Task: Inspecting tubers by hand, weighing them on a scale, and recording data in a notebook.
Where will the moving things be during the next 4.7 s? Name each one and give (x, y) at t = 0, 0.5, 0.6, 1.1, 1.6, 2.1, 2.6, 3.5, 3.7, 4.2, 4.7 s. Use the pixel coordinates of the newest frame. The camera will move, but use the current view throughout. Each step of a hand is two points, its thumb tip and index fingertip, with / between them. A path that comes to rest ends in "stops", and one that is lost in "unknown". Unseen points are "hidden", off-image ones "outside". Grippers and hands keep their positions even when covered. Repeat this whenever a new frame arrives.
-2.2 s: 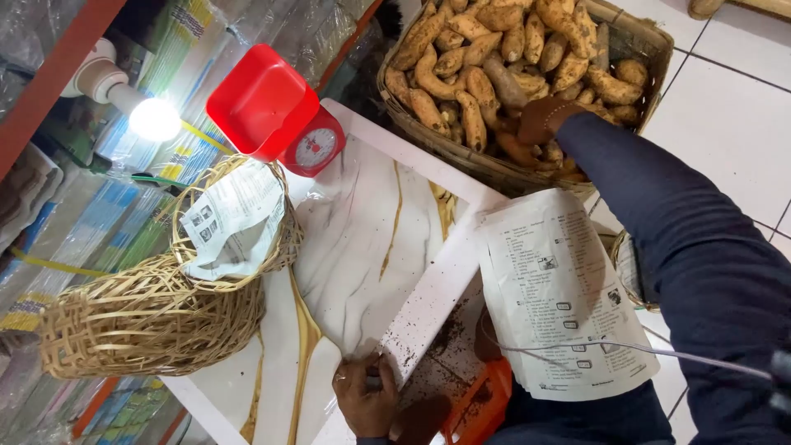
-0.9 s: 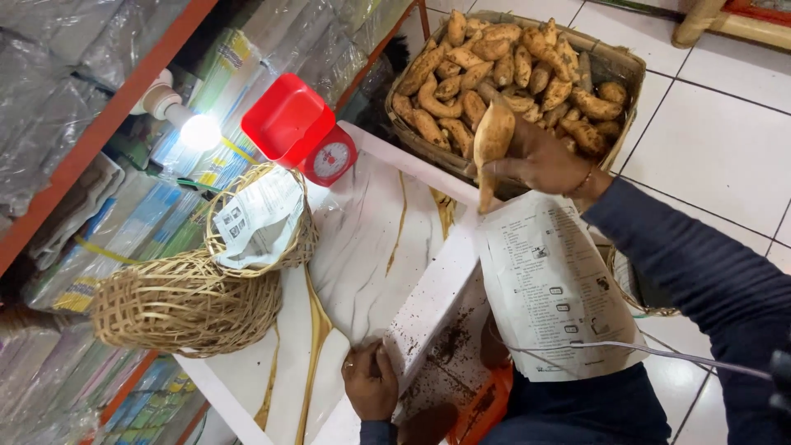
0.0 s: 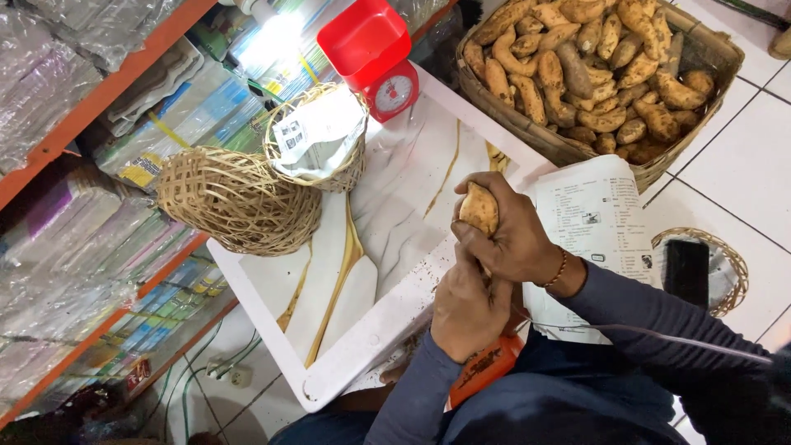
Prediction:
tapered tan sweet potato: (478, 215) (482, 237) (481, 241) (482, 243) (480, 248) (480, 254) (488, 254) (468, 272) (465, 272) (469, 270) (473, 264)
left hand: (503, 273)/(482, 251) (501, 285)/(473, 259) (497, 285)/(469, 259) (497, 276)/(500, 261) (487, 277)/(484, 257) (500, 292)/(504, 267) (488, 277)/(479, 229) (456, 273)/(472, 250) (455, 271)/(474, 254) (475, 279)/(485, 250) (476, 283)/(487, 249)
right hand: (458, 226)/(458, 191) (472, 213)/(463, 205) (481, 190)/(461, 212) (490, 186)/(460, 218) (492, 195)/(463, 220) (484, 231)/(450, 219) (499, 191)/(465, 225) (469, 247)/(436, 228) (463, 247)/(433, 228) (462, 223)/(429, 213) (476, 222)/(444, 209)

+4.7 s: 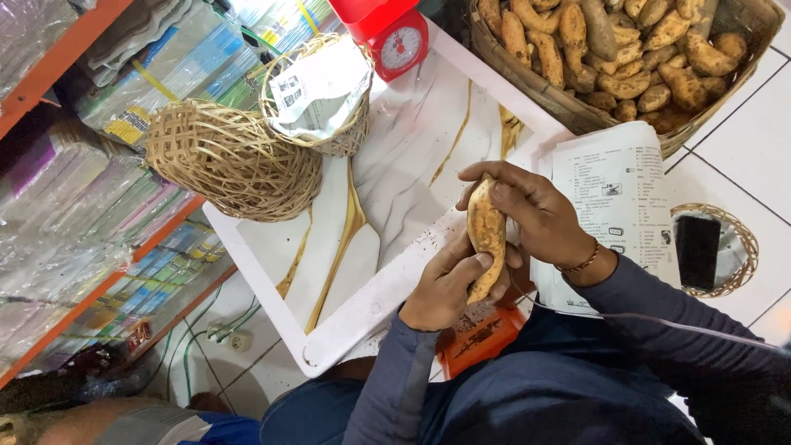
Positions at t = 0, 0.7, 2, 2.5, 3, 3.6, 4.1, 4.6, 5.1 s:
tapered tan sweet potato: (487, 235) (479, 230) (478, 222) (479, 219) (477, 226) (469, 232) (472, 233) (482, 191) (494, 195)
left hand: (488, 255)/(502, 220) (482, 256)/(493, 209) (483, 248)/(492, 223) (473, 234)/(495, 212) (471, 253)/(490, 205) (450, 234)/(493, 219) (450, 233)/(498, 230) (450, 222)/(495, 227) (466, 254)/(484, 200)
right hand: (495, 189)/(460, 174) (484, 186)/(453, 171) (479, 197)/(457, 174) (494, 198)/(466, 172) (493, 190)/(457, 175) (481, 208)/(444, 192) (486, 203)/(450, 189) (484, 174)/(468, 145) (502, 189)/(488, 147)

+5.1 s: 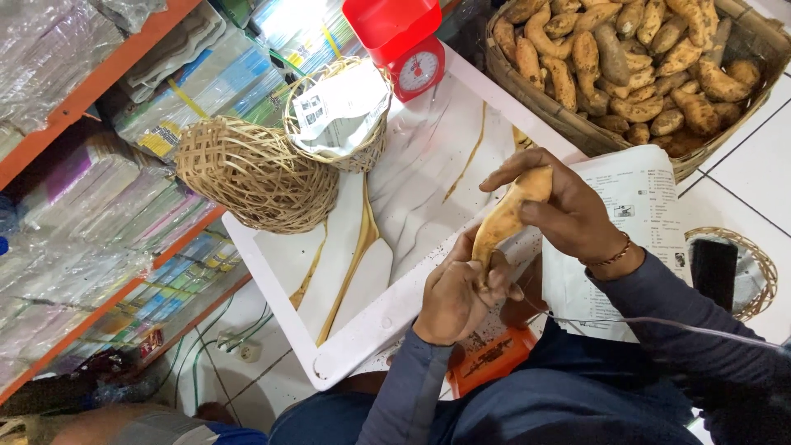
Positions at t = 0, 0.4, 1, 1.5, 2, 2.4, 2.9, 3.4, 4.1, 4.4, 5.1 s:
tapered tan sweet potato: (509, 213) (510, 216) (508, 225) (509, 224) (509, 225) (510, 218) (504, 223) (506, 231) (500, 231) stops
left hand: (480, 270)/(499, 218) (484, 276)/(511, 237) (485, 269)/(516, 262) (483, 258)/(518, 252) (485, 268)/(509, 267) (490, 259)/(511, 239) (492, 264)/(509, 231) (497, 271)/(529, 253) (501, 271)/(527, 259) (502, 268)/(525, 267) (507, 259)/(526, 270)
right hand: (517, 208)/(504, 167) (527, 205)/(500, 165) (520, 219)/(492, 182) (523, 214)/(497, 179) (521, 222)/(495, 187) (516, 211)/(497, 177) (507, 205)/(486, 179) (510, 216)/(481, 179) (495, 225)/(475, 192) (497, 228)/(480, 194) (499, 224)/(482, 190)

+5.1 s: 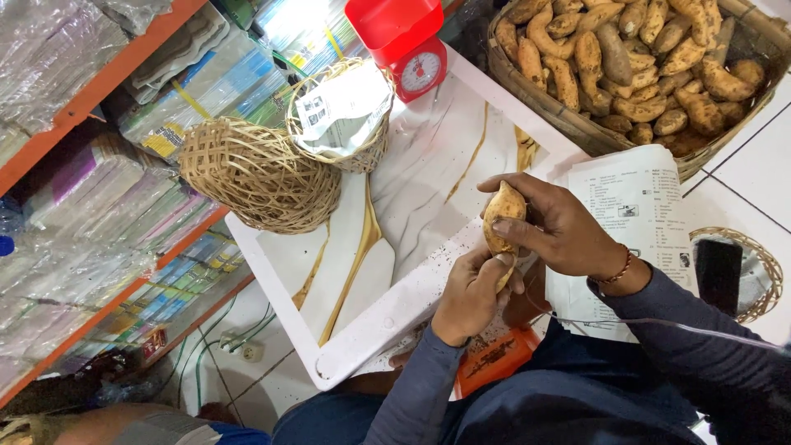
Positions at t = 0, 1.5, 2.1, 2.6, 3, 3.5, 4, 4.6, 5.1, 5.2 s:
tapered tan sweet potato: (502, 226) (504, 235) (504, 243) (523, 265) (516, 239) (499, 197) outside (372, 7) (377, 15) (381, 13)
left hand: (508, 259)/(527, 270) (508, 258)/(528, 262) (515, 266)/(511, 238) (526, 305)/(525, 309) (533, 276)/(516, 244) (496, 250)/(482, 264) (444, 270)/(433, 269) stops
right hand: (500, 223)/(483, 190) (512, 226)/(479, 186) (489, 221)/(481, 223) (520, 271)/(527, 267) (478, 231)/(490, 235) (484, 208)/(478, 195) (412, 17)/outside (359, 16)/outside (363, 8)/(377, 1) outside

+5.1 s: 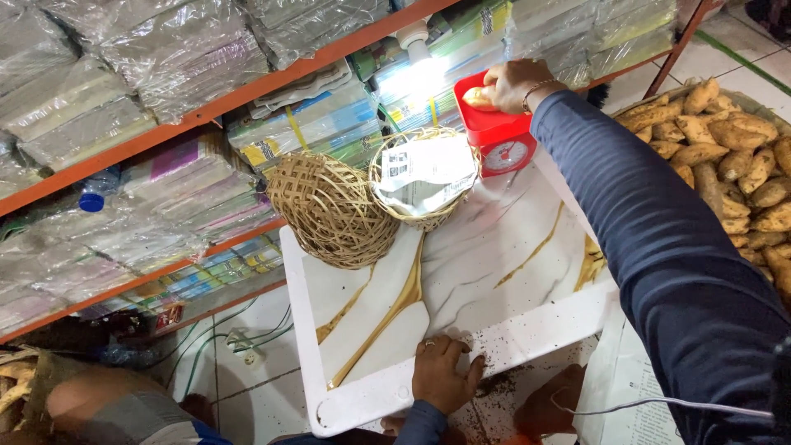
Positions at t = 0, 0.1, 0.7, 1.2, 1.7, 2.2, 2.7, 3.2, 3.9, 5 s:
tapered tan sweet potato: (481, 98) (486, 97) (494, 92) (494, 92) (502, 94) stops
left hand: (483, 358)/(467, 350) (482, 358)/(467, 353) (482, 357)/(468, 352) (482, 357)/(468, 352) (480, 359)/(468, 353) (463, 353)/(469, 340) (480, 358)/(472, 361) (477, 357)/(468, 361) (481, 355)/(472, 363) (563, 345)/(601, 370)
right hand: (473, 93)/(487, 89) (489, 79)/(489, 79) (511, 103)/(521, 89) (506, 98)/(514, 79) (506, 76)/(528, 83) (629, 149)/(666, 162) outside (724, 280)/(724, 242) (731, 260)/(760, 239) (595, 364)/(627, 302)

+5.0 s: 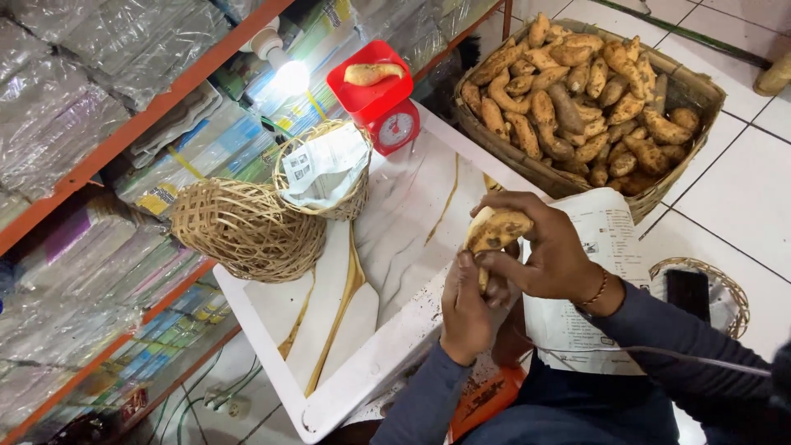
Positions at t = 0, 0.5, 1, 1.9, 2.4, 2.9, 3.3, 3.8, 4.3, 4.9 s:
curved dirt-spotted sweet potato: (493, 235) (489, 255) (491, 270) (484, 252) (493, 247) (484, 268) (485, 285) (483, 288) stops
left hand: (463, 256)/(500, 265) (476, 264)/(512, 264) (456, 269)/(510, 289) (469, 279)/(481, 249) (494, 280)/(485, 242) (461, 271)/(495, 253) (475, 287)/(486, 252) (477, 285)/(480, 248) (478, 288)/(486, 244) (480, 286)/(490, 254)
right hand: (484, 258)/(487, 198) (490, 234)/(468, 213) (479, 256)/(471, 241) (475, 262)/(472, 233) (478, 251)/(474, 208) (487, 239)/(458, 228) (491, 248)/(452, 236) (485, 254)/(452, 246) (486, 260)/(455, 252) (489, 258)/(457, 255)

